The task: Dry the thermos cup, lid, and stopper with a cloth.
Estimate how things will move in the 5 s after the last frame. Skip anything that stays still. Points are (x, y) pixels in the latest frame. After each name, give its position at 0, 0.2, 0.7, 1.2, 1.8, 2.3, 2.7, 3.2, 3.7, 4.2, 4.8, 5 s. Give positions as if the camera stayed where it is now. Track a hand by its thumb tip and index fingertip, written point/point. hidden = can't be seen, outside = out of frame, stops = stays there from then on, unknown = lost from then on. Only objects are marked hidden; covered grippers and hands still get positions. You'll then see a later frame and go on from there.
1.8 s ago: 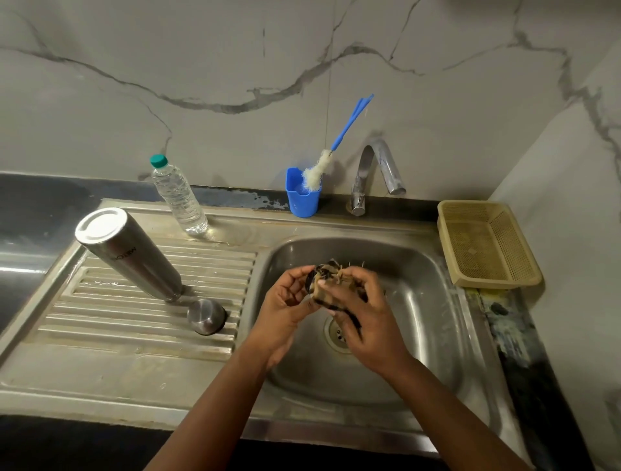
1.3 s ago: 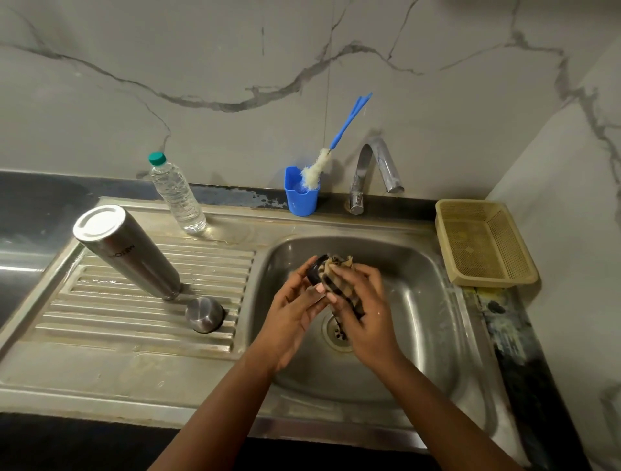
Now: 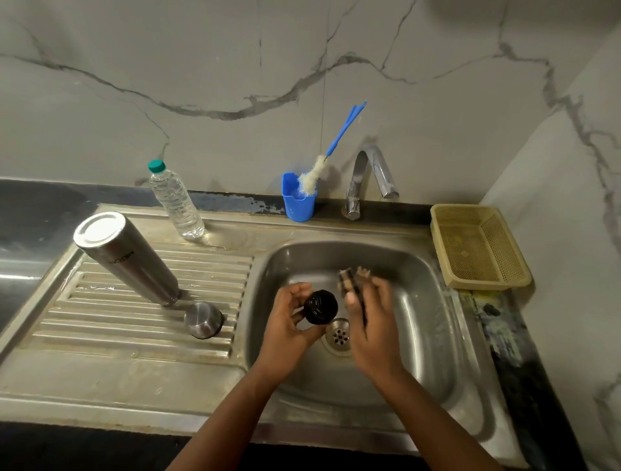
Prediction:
black thermos stopper: (319, 307) (317, 306) (306, 315) (319, 314) (318, 315) (303, 292) (310, 293) (313, 304) (309, 315) (311, 324) (313, 321) (316, 310)
checkered cloth: (353, 284) (328, 297) (321, 323) (345, 329) (338, 328) (324, 323) (327, 322) (329, 328) (318, 327) (323, 307) (341, 338) (347, 364)
left hand: (331, 324)/(313, 285) (333, 324)/(324, 289) (333, 329)/(324, 295) (330, 328)/(321, 297) (332, 331)/(323, 288) (311, 294)/(320, 288) (305, 292)/(341, 295) (311, 303)/(340, 307) (329, 338)/(321, 306) (328, 339)/(318, 303) (327, 341)/(316, 305) (330, 328)/(314, 291)
right hand: (350, 293)/(345, 281) (324, 311)/(317, 284) (321, 340)/(313, 316) (343, 300)/(336, 291) (327, 300)/(321, 290) (322, 323)/(315, 300) (321, 325)/(316, 306) (338, 334)/(325, 309) (324, 329)/(309, 308) (317, 310)/(309, 289) (332, 294)/(317, 296) (336, 317)/(326, 326)

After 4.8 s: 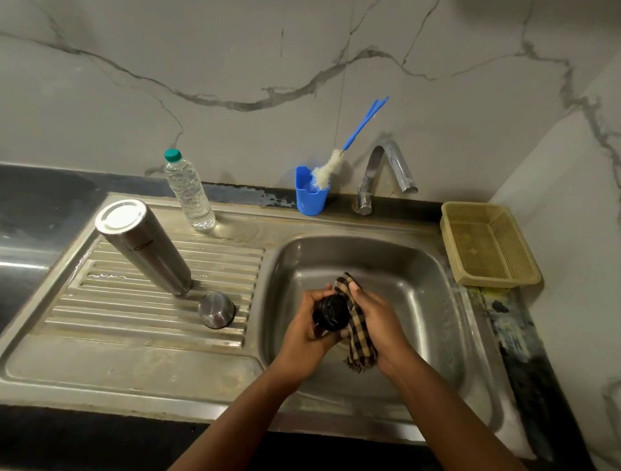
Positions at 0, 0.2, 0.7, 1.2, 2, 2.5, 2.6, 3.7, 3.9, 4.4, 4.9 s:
black thermos stopper: (331, 313) (335, 302) (252, 254) (229, 260) stops
steel thermos cup lid: (216, 310) (216, 310) (216, 310) (216, 310) (271, 293) (330, 304) (344, 307) (340, 296) (351, 302) (353, 294) (355, 301)
checkered cloth: (358, 330) (361, 356) (367, 349) (364, 348) (362, 348) (336, 293) (349, 281) (345, 287) (363, 308) (363, 282) (370, 292)
left hand: (343, 333)/(333, 297) (347, 320)/(332, 283) (265, 269)/(251, 245) (240, 274)/(218, 252) (271, 283)/(269, 272) (326, 299)/(337, 303) (332, 300)/(341, 308) (339, 296)/(352, 294) (334, 299)/(349, 300) (347, 301)/(357, 298) (338, 297)/(353, 299)
right hand: (349, 286)/(334, 289) (350, 310)/(340, 319) (360, 312)/(352, 319) (355, 312)/(349, 316) (356, 309)/(358, 308) (334, 311)/(323, 289) (350, 287)/(344, 273) (344, 298)/(340, 274) (356, 275)/(349, 265) (360, 280)/(354, 265) (366, 277)/(358, 268)

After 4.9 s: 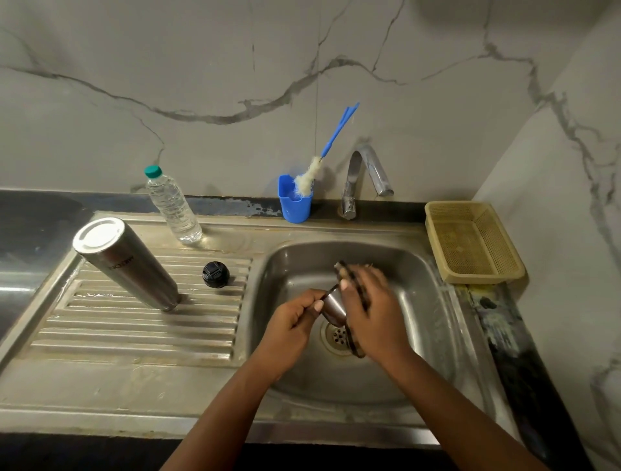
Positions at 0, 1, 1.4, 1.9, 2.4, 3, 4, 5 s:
steel thermos cup lid: (334, 306) (343, 320) (354, 309) (319, 323) (300, 307) (324, 295) (323, 313) (316, 301)
checkered cloth: (351, 296) (361, 338) (363, 350) (358, 306) (331, 330) (345, 331) (333, 345) hidden
left hand: (320, 303)/(335, 304) (333, 343)/(352, 326) (347, 345)/(359, 324) (341, 340)/(323, 295) (312, 307)/(312, 289) (330, 303)/(325, 273) (335, 284)/(334, 299) (319, 272)/(321, 297)
right hand: (346, 281)/(339, 273) (373, 302)/(340, 306) (370, 300)/(332, 313) (354, 284)/(367, 275) (315, 313)/(303, 308) (336, 306)/(327, 296) (328, 326)/(317, 315) (334, 312)/(319, 308)

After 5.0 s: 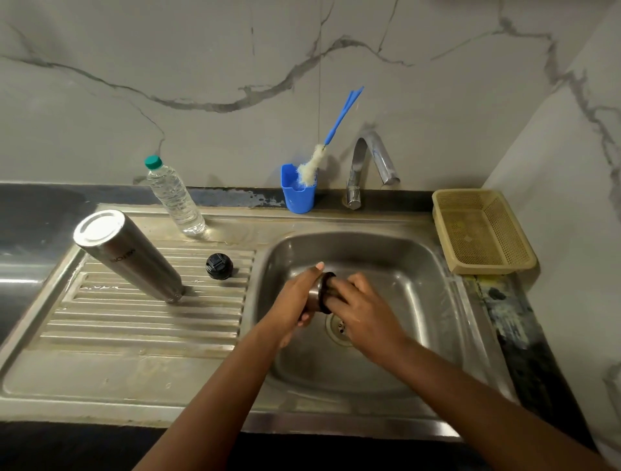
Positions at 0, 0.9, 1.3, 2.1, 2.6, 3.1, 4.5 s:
steel thermos cup lid: (320, 293) (308, 301) (310, 309) (281, 320) (199, 308) (202, 315) (202, 315)
checkered cloth: hidden (330, 339) (332, 297) (316, 323) (307, 339) (310, 339) (372, 300)
left hand: (323, 263)/(325, 289) (313, 304)/(317, 291) (310, 282)/(319, 323) (279, 297)/(287, 325) (211, 321)/(200, 290) (223, 329)/(203, 286) (375, 279)/(368, 271)
right hand: (338, 304)/(323, 300) (323, 316)/(311, 307) (329, 313)/(319, 311) (300, 330)/(279, 329) (304, 342)/(292, 320) (304, 340)/(298, 318) (392, 286)/(399, 266)

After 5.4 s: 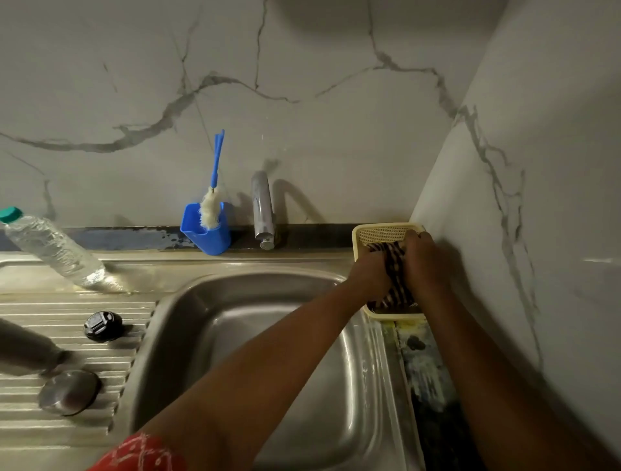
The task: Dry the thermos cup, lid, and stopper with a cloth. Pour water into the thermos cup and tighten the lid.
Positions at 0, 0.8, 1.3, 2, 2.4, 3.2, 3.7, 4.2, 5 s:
checkered cloth: (392, 276) (407, 270) stops
steel thermos flask: (21, 350) (21, 350) (21, 350) outside outside outside outside outside outside
clear plastic water bottle: (56, 251) (56, 251) (56, 251) (56, 251) (56, 251) (56, 251) (56, 251) (56, 251) (2, 253)
teal bottle cap: (10, 215) (10, 215) (10, 215) (10, 215) (10, 215) (10, 215) (10, 215) (10, 215) outside
left hand: (383, 267)/(386, 266) (207, 359)/(212, 342) outside outside/(4, 349) outside outside outside outside outside
right hand: (413, 249)/(410, 245) (271, 309)/(275, 309) (109, 344)/(103, 337) outside/(1, 329) outside outside outside outside/(2, 233) outside

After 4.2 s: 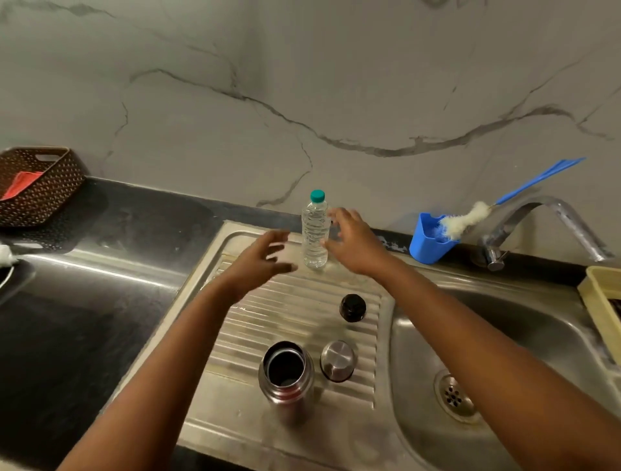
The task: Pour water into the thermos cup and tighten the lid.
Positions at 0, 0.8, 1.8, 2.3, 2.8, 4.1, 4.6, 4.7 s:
clear plastic water bottle: (316, 232) (336, 229) (372, 425) (370, 423) (368, 422) (363, 407) (364, 419) (363, 419)
teal bottle cap: (317, 195) (342, 184) (408, 424) (404, 424) (398, 420) (392, 285) (382, 280) (381, 280)
left hand: (294, 269)/(291, 234) (344, 216)/(343, 182) (401, 436)/(397, 391) (417, 435)/(401, 399) (420, 432)/(392, 389) (415, 417)/(391, 382) (420, 426)/(397, 383) (418, 427)/(397, 384)
right hand: (321, 241)/(326, 211) (339, 196)/(352, 181) (380, 428)/(396, 400) (384, 420)/(375, 400) (381, 406)/(370, 384) (387, 290)/(383, 280) (385, 285)/(377, 274) (382, 285)/(376, 275)

